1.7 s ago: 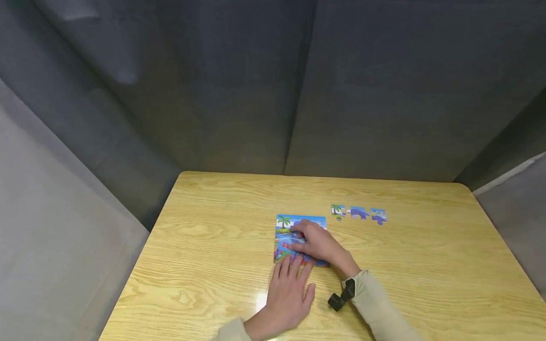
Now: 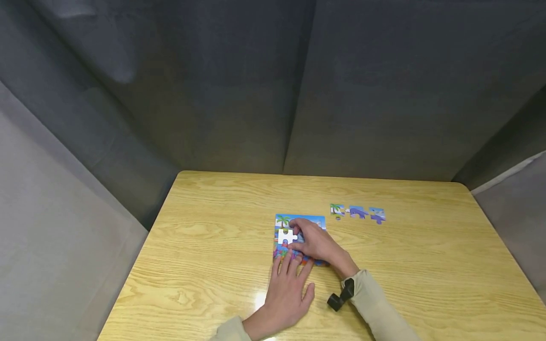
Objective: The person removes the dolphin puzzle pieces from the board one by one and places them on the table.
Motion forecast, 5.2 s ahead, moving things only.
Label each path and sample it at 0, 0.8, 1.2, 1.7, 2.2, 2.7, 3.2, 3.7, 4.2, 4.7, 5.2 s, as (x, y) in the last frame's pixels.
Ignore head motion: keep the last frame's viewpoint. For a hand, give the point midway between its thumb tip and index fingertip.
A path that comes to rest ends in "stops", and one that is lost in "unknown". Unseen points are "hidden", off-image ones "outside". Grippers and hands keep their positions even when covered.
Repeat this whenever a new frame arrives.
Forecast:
puzzle edge piece with island shore and water: (286, 236) (286, 235) (287, 236) (291, 233) (302, 231) (326, 227) (337, 227) (338, 228) (339, 229) (339, 228) hidden
right hand: (296, 234) (295, 236) (296, 236) (301, 233) (313, 231) (335, 227) (346, 226) stops

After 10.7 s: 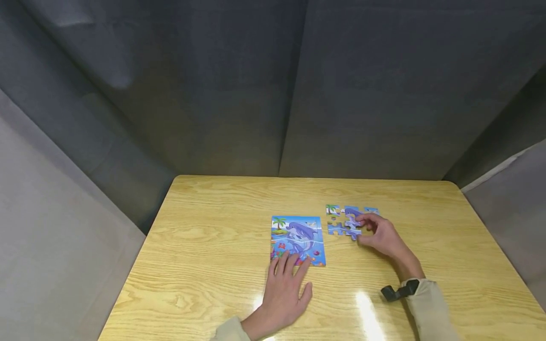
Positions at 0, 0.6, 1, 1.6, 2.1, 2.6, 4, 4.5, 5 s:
right hand: (363, 228) (364, 228) (364, 227) (366, 227) (359, 227) (332, 235) (323, 239) stops

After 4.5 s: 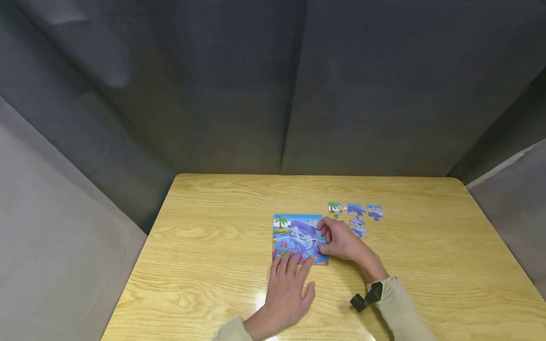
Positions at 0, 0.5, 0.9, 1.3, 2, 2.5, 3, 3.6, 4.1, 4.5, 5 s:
puzzle edge piece with dolphin body and water: (315, 236) (313, 238) (312, 237) (312, 237) (312, 237) (312, 237) (318, 233) (344, 228) (367, 226) (378, 227) (380, 228)
right hand: (325, 238) (324, 238) (322, 239) (321, 239) (321, 240) (322, 238) (328, 234) (353, 230) (376, 227) (387, 228) (388, 228)

